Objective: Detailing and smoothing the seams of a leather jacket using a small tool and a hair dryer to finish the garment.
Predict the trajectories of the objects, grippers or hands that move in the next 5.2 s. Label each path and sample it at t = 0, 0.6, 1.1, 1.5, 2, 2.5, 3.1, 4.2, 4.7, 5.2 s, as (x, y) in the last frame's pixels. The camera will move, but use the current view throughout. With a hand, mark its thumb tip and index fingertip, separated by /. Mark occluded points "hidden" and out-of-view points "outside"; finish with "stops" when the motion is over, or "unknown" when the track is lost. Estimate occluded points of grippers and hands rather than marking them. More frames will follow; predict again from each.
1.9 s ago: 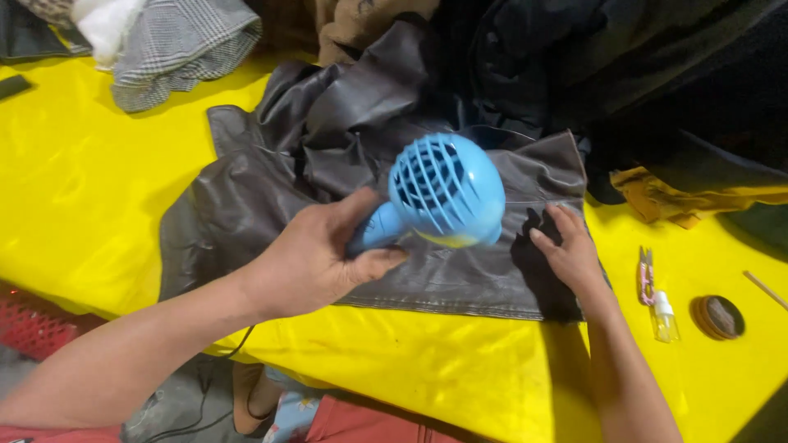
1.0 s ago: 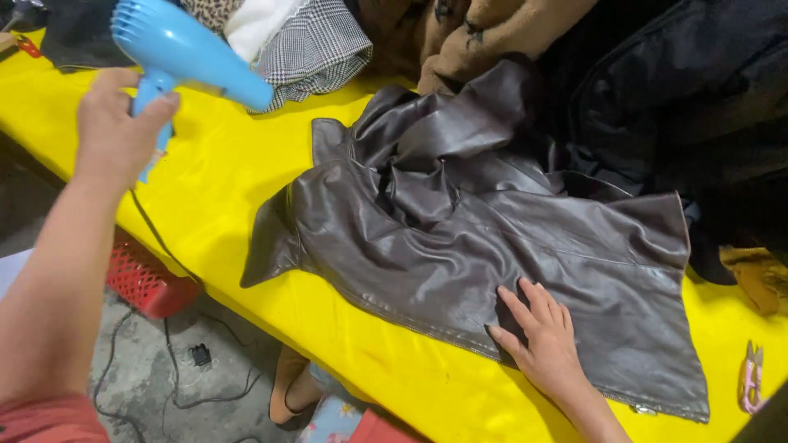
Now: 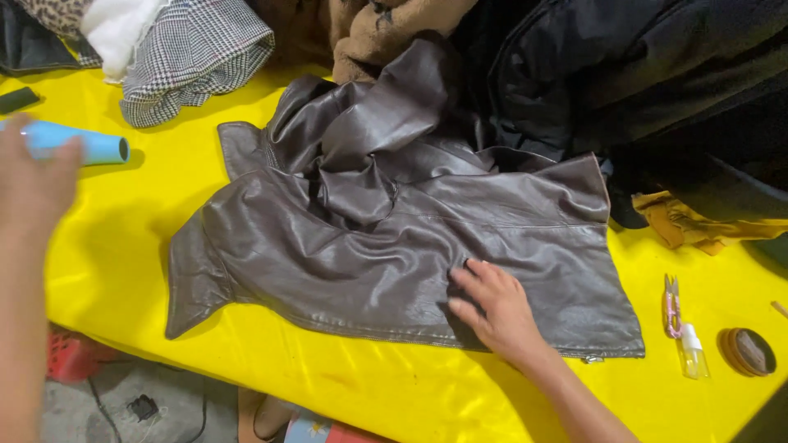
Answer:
blue hair dryer: (61, 148) (158, 166) stops
dark brown leather jacket: (394, 215) (403, 219) (402, 216) (407, 212) (387, 212) (386, 204) (377, 214) stops
right hand: (453, 300)/(454, 270) (409, 255)/(409, 216) (325, 293)/(317, 258) (477, 286)/(478, 257) (507, 340)/(507, 305) (599, 301)/(591, 292) (624, 378)/(602, 355) (596, 395)/(592, 338) (601, 300)/(599, 304) (605, 277)/(612, 285)

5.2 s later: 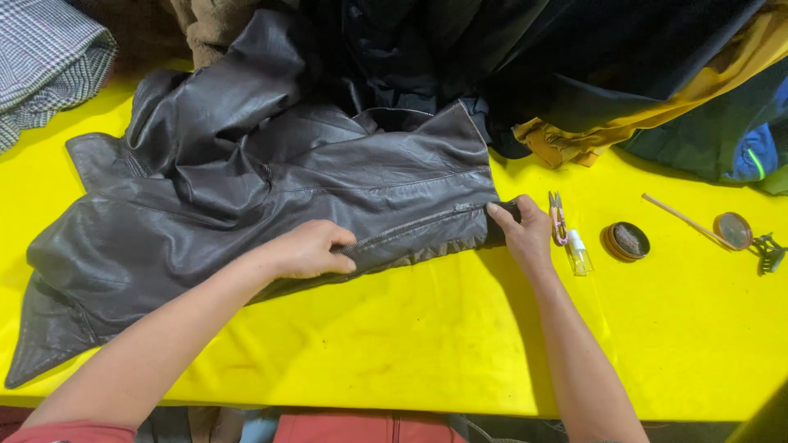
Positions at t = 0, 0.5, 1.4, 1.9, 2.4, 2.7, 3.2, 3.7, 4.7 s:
dark brown leather jacket: (268, 194) (270, 190) (273, 207) stops
left hand: (354, 265)/(362, 251) (347, 230)/(360, 224) (356, 243)/(362, 244) (356, 247)/(365, 247) (356, 249)/(366, 248) (356, 251)/(364, 250) (377, 262)/(388, 253) (376, 283)/(381, 248) (378, 288)/(407, 279)
right hand: (495, 207)/(504, 213) (492, 192)/(499, 201) (396, 277)/(391, 267) (403, 279)/(404, 279) (358, 291)/(354, 289) (357, 300)/(356, 304) (364, 301)/(357, 300) (436, 296)/(425, 273) (459, 272)/(459, 252)

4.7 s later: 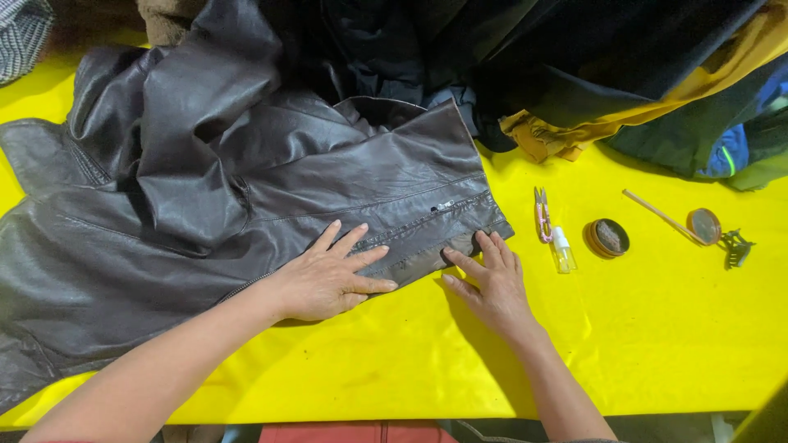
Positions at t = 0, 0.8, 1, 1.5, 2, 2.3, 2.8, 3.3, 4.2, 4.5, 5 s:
small clear spray bottle: (563, 250) (563, 250) (563, 250) (561, 243) (516, 211) (434, 228) (474, 189) (500, 207) (428, 225) (427, 223) (349, 235)
left hand: (364, 296)/(394, 284) (374, 307)/(399, 282) (374, 309)/(397, 283) (379, 327)/(394, 275) (356, 348)/(375, 291) (352, 358)/(373, 299) (351, 361)/(374, 300) (345, 366)/(370, 299) (294, 354)/(290, 304) (294, 369)/(300, 320) (295, 376)/(302, 330)
right hand: (447, 275)/(446, 253) (417, 287)/(412, 268) (435, 280)/(437, 274) (555, 252)/(566, 235) (500, 224)/(516, 174) (425, 244)/(420, 204) (454, 201)/(461, 156) (496, 213)/(494, 176) (416, 230)/(417, 205) (416, 229)/(416, 201) (339, 247)/(327, 216)

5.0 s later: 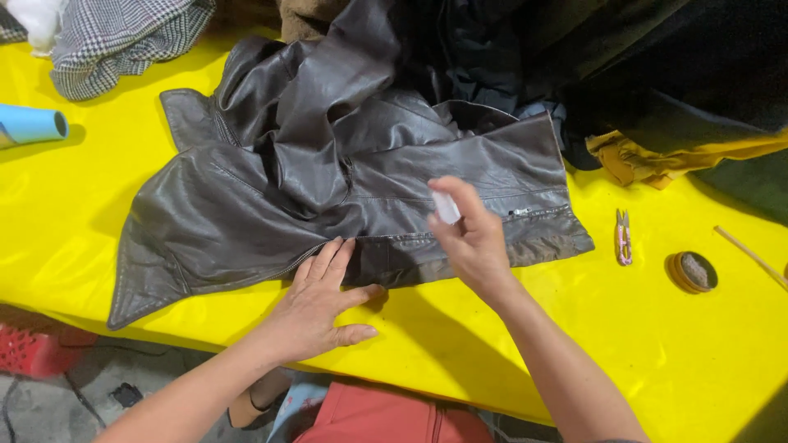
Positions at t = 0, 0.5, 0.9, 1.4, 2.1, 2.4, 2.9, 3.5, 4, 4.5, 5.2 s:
small clear spray bottle: (447, 210) (551, 201) (651, 263) (649, 276) stops
pink thread snips: (623, 237) (623, 237) (623, 237) (626, 227) (604, 228) (603, 237) stops
small gray sponge pad: (694, 271) (694, 271) (694, 271) (694, 271) (694, 271) (694, 271) (689, 263) (450, 241) (527, 228) (561, 220) (566, 219)
left hand: (376, 332)/(381, 296) (377, 331)/(386, 271) (398, 335)/(413, 270) (432, 313)/(435, 243) (434, 332)/(452, 255) (433, 332)/(448, 265) (428, 335)/(444, 254) (432, 333)/(445, 267) stops
right hand: (430, 223)/(427, 193) (533, 214)/(540, 179) (647, 264)/(654, 246) (615, 241)/(620, 228) (604, 224)/(607, 231) (700, 257)/(718, 262) (705, 263)/(712, 271) (450, 240)/(455, 242) (522, 232)/(522, 225) (564, 223)/(563, 219) (563, 217)/(564, 215)

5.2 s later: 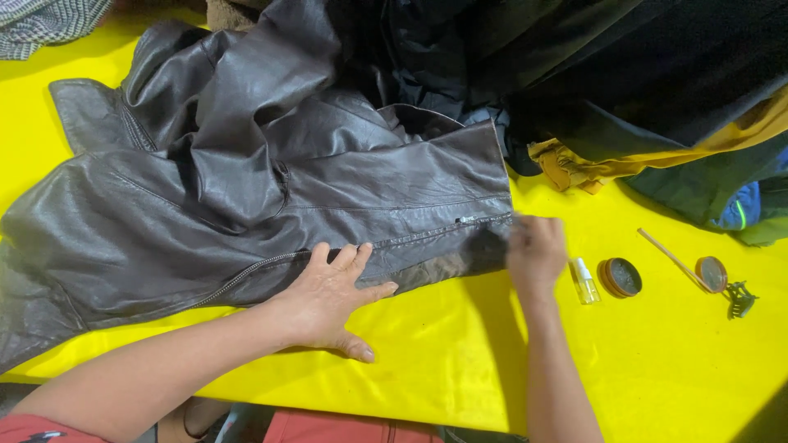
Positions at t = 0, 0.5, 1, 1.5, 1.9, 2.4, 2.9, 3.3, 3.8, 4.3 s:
small gray sponge pad: (512, 231) (445, 258) (399, 261) (431, 249) (486, 233) (489, 231) (286, 268) (372, 251) (322, 269) (345, 259)
left hand: (373, 361)/(393, 287) (388, 347)/(401, 268) (395, 337)/(397, 282) (391, 337)/(403, 284) (393, 334)/(405, 281) (304, 297)/(316, 269) (257, 269)/(280, 257) (257, 269)/(278, 250) stops
right hand: (510, 228)/(511, 226) (445, 264)/(441, 256) (404, 272)/(402, 261) (437, 258)/(437, 246) (491, 234)/(492, 224) (486, 234)/(490, 223) (297, 280)/(294, 269) (365, 264)/(371, 250) (327, 284)/(328, 270) (347, 270)/(345, 257)

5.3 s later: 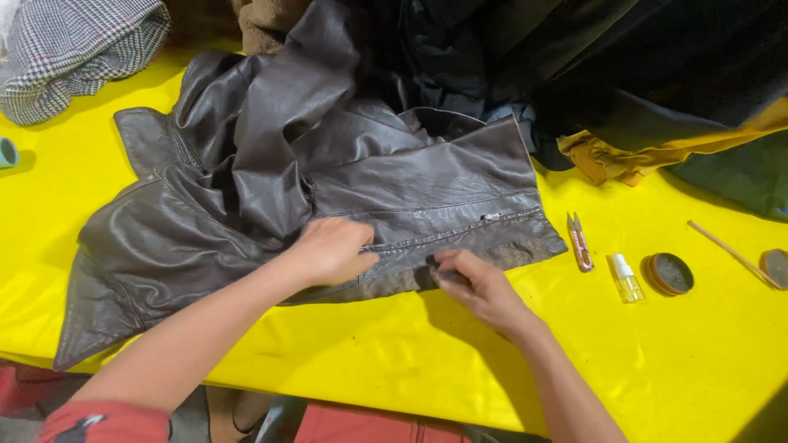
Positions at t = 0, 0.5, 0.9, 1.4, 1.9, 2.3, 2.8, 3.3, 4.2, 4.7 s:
small gray sponge pad: (445, 273) (458, 285) (459, 283) (392, 250) (401, 266) (443, 239) (439, 244) (493, 241) (533, 222) (456, 249)
left hand: (373, 260)/(359, 254) (375, 248)/(380, 247) (390, 274)/(378, 254) (387, 294)/(377, 247) (386, 294)/(378, 250) (385, 295)/(377, 250) (391, 296)/(379, 251) (407, 273)/(388, 242) (406, 280)/(389, 237) (406, 283)/(391, 239)
right hand: (443, 282)/(440, 272) (452, 293)/(446, 280) (450, 290)/(445, 277) (390, 269)/(388, 262) (403, 275)/(396, 264) (438, 250)/(436, 237) (439, 256)/(438, 244) (490, 250)/(485, 240) (535, 226)/(530, 216) (462, 259)/(459, 250)

